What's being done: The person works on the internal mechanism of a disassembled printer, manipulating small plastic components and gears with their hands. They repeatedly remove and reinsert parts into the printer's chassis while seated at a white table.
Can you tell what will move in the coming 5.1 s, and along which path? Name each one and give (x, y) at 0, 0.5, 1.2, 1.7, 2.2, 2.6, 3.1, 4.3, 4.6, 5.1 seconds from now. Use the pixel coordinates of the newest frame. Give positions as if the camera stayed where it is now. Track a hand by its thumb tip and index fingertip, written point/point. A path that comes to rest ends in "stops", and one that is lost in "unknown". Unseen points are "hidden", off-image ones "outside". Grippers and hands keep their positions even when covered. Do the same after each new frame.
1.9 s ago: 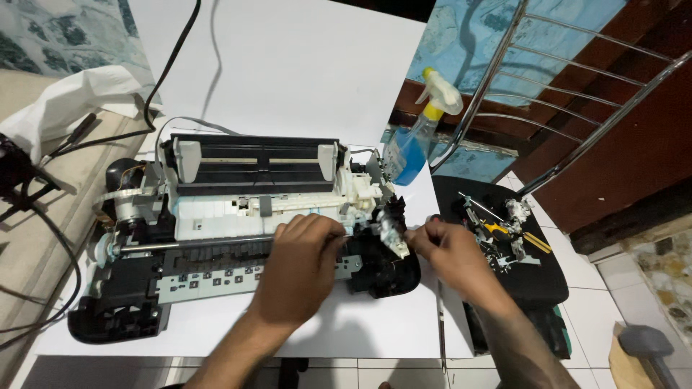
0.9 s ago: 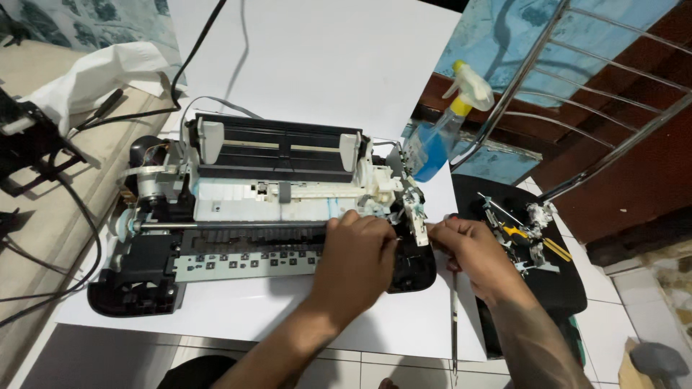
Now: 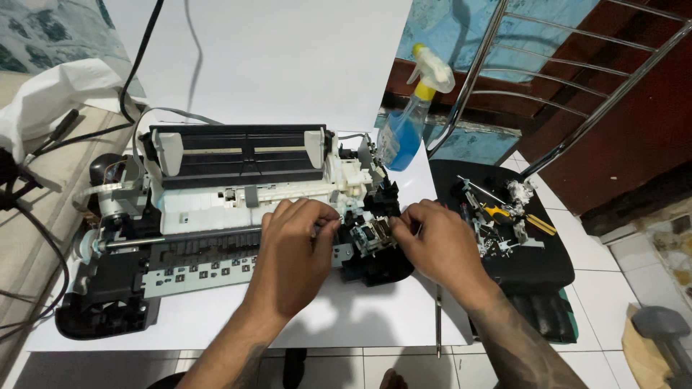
small white printer capping assembly: (370, 234) (375, 224) (389, 220) (391, 222) (398, 226) (398, 228) stops
left hand: (337, 224)/(337, 224) (339, 226)/(341, 222) (360, 241)/(362, 223) (364, 249)/(359, 254) (370, 246)/(370, 254) (348, 251)/(354, 261) (349, 251)/(345, 243) (347, 254)/(347, 255) (349, 250)/(357, 255) (372, 247)/(368, 259)
right hand: (393, 223)/(406, 236) (403, 220)/(409, 237) (403, 218)/(404, 232) (404, 219)/(401, 231) (413, 224)/(423, 241) (409, 222)/(424, 238) (412, 226)/(424, 243) (413, 226)/(421, 243) (414, 226)/(419, 243) (412, 234)/(427, 252)

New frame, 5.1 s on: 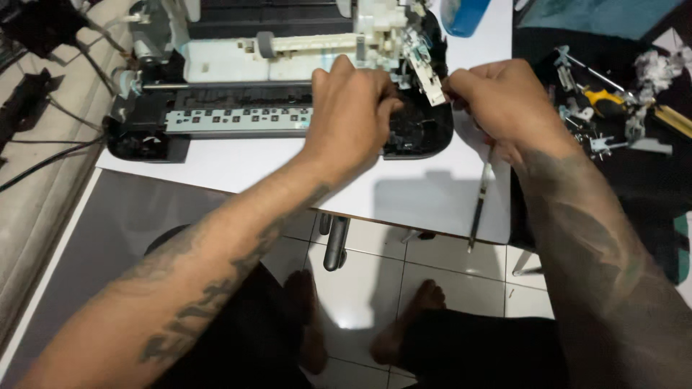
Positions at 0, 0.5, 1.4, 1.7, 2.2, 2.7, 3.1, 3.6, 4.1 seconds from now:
small white printer capping assembly: (426, 78) (409, 84) (402, 77) (405, 79) (402, 86) (395, 81) (396, 83) (393, 89) (387, 90)
left hand: (396, 99)/(389, 113) (401, 104)/(391, 111) (398, 95)/(386, 98) (395, 94)/(384, 101) (391, 102)/(380, 105) (342, 100)/(345, 86) (339, 101)/(340, 97) (321, 105)/(321, 98) (310, 104)/(311, 94)
right hand: (451, 86)/(464, 105) (442, 91)/(440, 104) (430, 84)/(431, 103) (435, 88)/(434, 105) (437, 83)/(442, 101) (426, 72)/(439, 86) (430, 70)/(442, 90) (421, 80)/(437, 95) (420, 80)/(434, 93)

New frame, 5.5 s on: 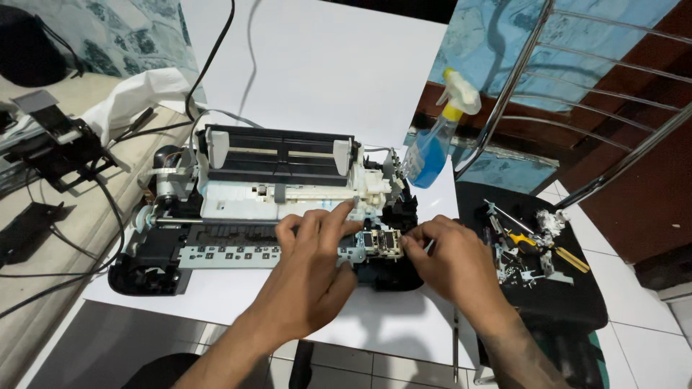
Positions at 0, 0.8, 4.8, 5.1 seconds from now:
left hand: (342, 267)/(353, 207) (339, 261)/(339, 189) (311, 288)/(327, 271) (298, 266)/(322, 249)
right hand: (405, 240)/(411, 245) (404, 238)/(399, 228) (492, 189)/(495, 191) (564, 188)/(558, 217)

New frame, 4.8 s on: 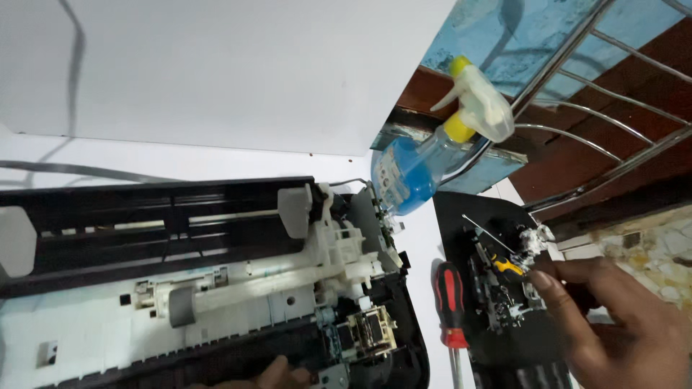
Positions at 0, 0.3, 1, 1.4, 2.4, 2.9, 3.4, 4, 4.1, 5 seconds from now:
left hand: (260, 386)/(278, 343) outside/(278, 367) outside/(233, 336) outside/(253, 341) outside/(213, 350) outside outside/(168, 374) outside/(165, 381) outside/(161, 386) outside/(181, 385)
right hand: (538, 277)/(538, 276) (615, 262)/(598, 294) (458, 320)/(449, 285) (395, 299)/(350, 256) (646, 261)/(675, 215) (600, 294)/(592, 296) (586, 272)/(585, 282) (540, 271)/(549, 281) (521, 272)/(527, 268) (490, 263)/(500, 243)

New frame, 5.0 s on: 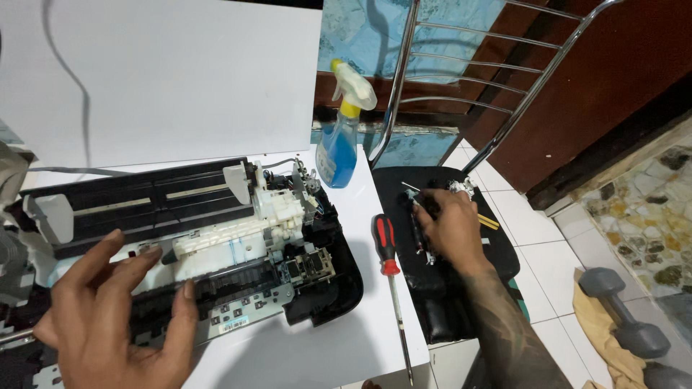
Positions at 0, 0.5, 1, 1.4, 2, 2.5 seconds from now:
black plastic part with metal bracket: (424, 203) (426, 194) (423, 203) (422, 206) (401, 204) (335, 268)
left hand: (192, 292)/(157, 251) (195, 291)/(166, 257) (201, 295)/(172, 260) (202, 295)/(177, 260) (209, 297)/(185, 259) (287, 328)/(269, 278)
right hand: (416, 209)/(423, 193) (421, 200)/(419, 184) (434, 201)/(429, 193) (431, 200)/(427, 195) (412, 212)/(404, 192) (341, 283)/(331, 250)

